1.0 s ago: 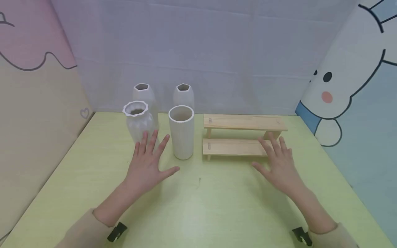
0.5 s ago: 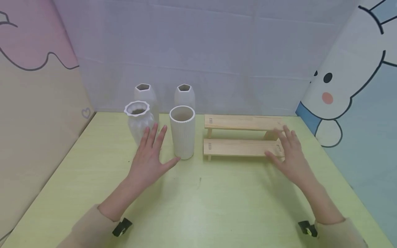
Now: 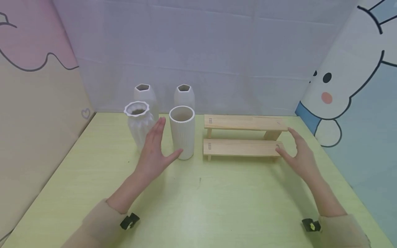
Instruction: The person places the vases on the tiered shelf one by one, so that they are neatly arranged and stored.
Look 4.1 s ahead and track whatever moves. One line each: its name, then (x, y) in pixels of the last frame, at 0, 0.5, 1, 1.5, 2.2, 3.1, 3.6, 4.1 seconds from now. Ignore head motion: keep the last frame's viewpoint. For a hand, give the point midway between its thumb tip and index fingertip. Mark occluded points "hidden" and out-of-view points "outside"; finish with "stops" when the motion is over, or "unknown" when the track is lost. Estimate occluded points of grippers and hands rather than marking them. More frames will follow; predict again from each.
left hand: (172, 135) (173, 130) (175, 128) (175, 127) (176, 125) (178, 125) (178, 124) (181, 119)
right hand: (281, 138) (285, 142) (284, 146) (281, 148) stops

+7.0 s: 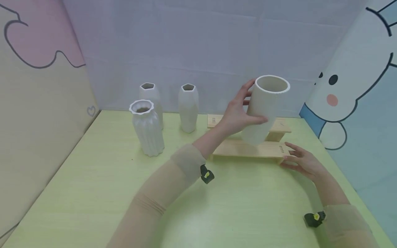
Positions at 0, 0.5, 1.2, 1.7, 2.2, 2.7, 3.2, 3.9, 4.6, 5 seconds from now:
white cylindrical vase: (264, 110) (274, 121) (279, 127) stops
left hand: (261, 99) (273, 108) (279, 116) (281, 116) (282, 117) (272, 118) (261, 123) (231, 123) (192, 117) (163, 114)

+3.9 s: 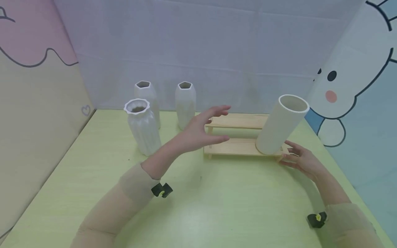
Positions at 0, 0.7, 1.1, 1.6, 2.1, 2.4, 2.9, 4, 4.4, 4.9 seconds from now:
left hand: (229, 122) (189, 117) (159, 113) (132, 107) (127, 107) (129, 107) (136, 109) (138, 108) (138, 108) (145, 106)

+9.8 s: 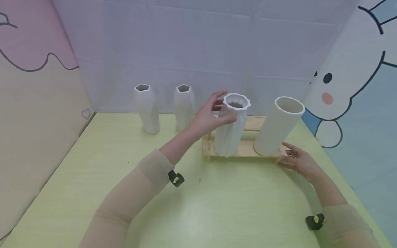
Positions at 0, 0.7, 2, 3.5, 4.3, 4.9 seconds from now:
left hand: (231, 104) (212, 105) (182, 91) (183, 93) (184, 94) (186, 96)

